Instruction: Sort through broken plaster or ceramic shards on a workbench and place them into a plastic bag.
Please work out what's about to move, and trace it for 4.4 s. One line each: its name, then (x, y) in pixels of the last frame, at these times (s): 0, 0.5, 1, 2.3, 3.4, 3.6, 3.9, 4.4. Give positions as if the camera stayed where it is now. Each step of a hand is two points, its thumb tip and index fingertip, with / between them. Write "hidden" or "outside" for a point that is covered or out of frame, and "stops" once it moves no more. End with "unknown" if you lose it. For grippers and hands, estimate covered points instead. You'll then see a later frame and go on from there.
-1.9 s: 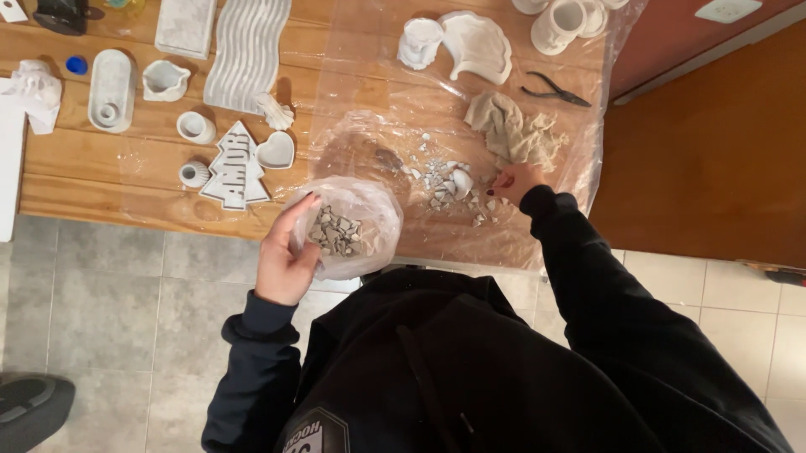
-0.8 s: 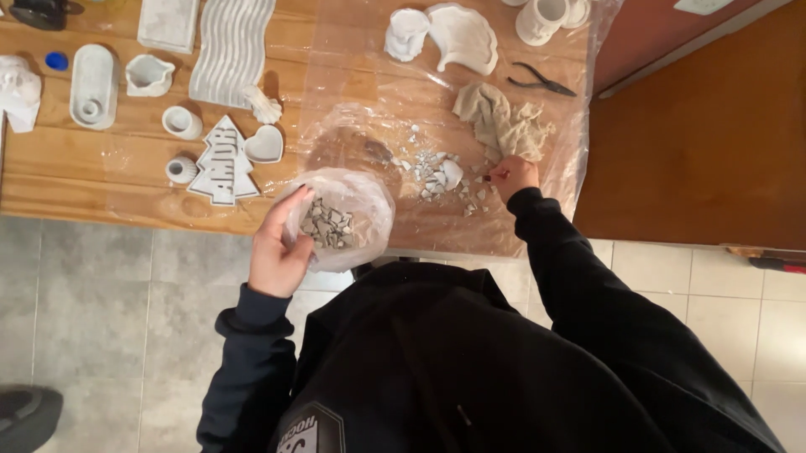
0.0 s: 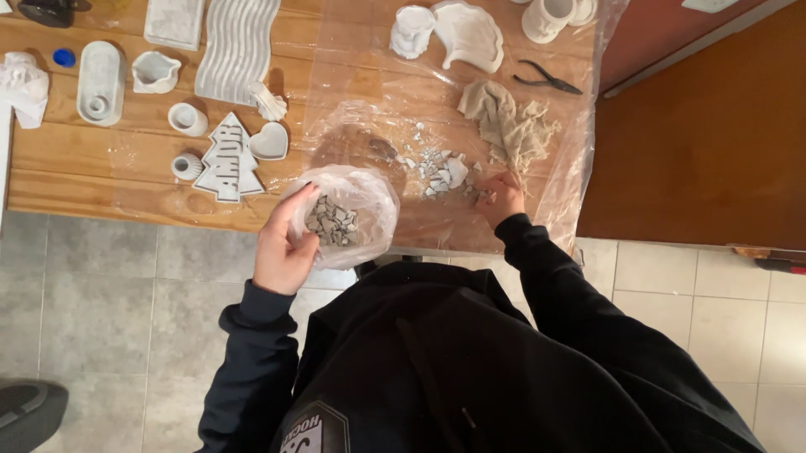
right hand: (480, 196)/(479, 185) (442, 185)/(444, 174) (457, 169)/(453, 154) (500, 177)/(505, 174) (479, 192)/(481, 184) (478, 184)/(484, 178) (375, 216)/(372, 204) (441, 199)/(431, 180)

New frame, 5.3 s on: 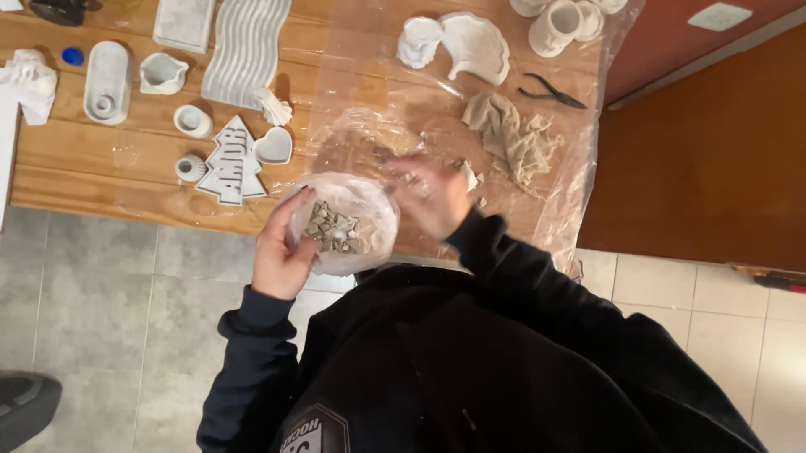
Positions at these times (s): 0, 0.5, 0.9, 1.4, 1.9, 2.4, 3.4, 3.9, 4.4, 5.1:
left hand: (307, 240)/(308, 191) (308, 245)/(305, 197) (302, 241)/(299, 196) (311, 244)/(305, 203) (329, 244)/(327, 200) (319, 244)/(317, 199) (313, 238)/(310, 188) (313, 238)/(310, 189) stops
right hand: (393, 190)/(391, 169) (402, 189)/(405, 145) (435, 194)/(419, 191) (443, 167)/(443, 161) (403, 215)/(399, 206) (459, 193)/(463, 163) (493, 188)/(512, 187) (492, 187)/(505, 188) (487, 185)/(499, 183) (485, 182)/(483, 176)

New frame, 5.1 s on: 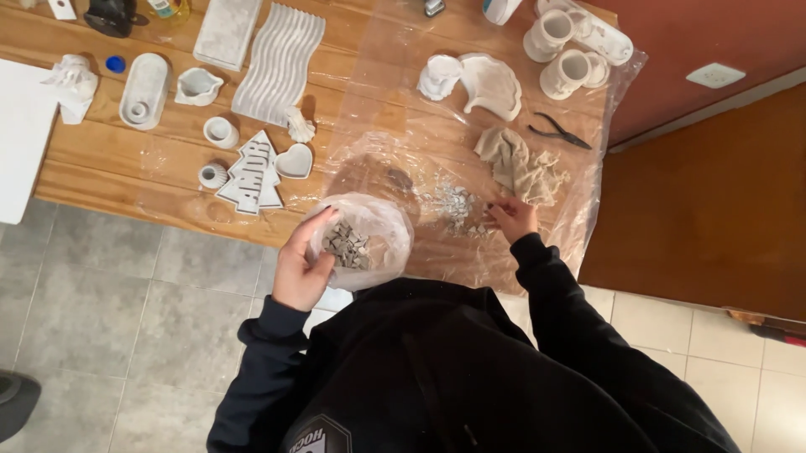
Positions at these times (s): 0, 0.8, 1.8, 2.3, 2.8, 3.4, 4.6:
translucent plastic bag of shards: (359, 240) (358, 237) (359, 238) (359, 239) (360, 239) (405, 213) (399, 220)
left hand: (327, 254)/(330, 208) (326, 255)/(329, 208) (329, 254)/(333, 210) (327, 255)/(332, 208) (328, 256)/(335, 209) (366, 222)/(388, 172) (516, 197)/(542, 208)
right hand: (493, 206)/(491, 201) (491, 216)/(492, 213) (473, 208)/(477, 205) (489, 202)/(491, 197) (488, 199)/(485, 199) (520, 202)/(521, 183) (482, 274)/(509, 234)

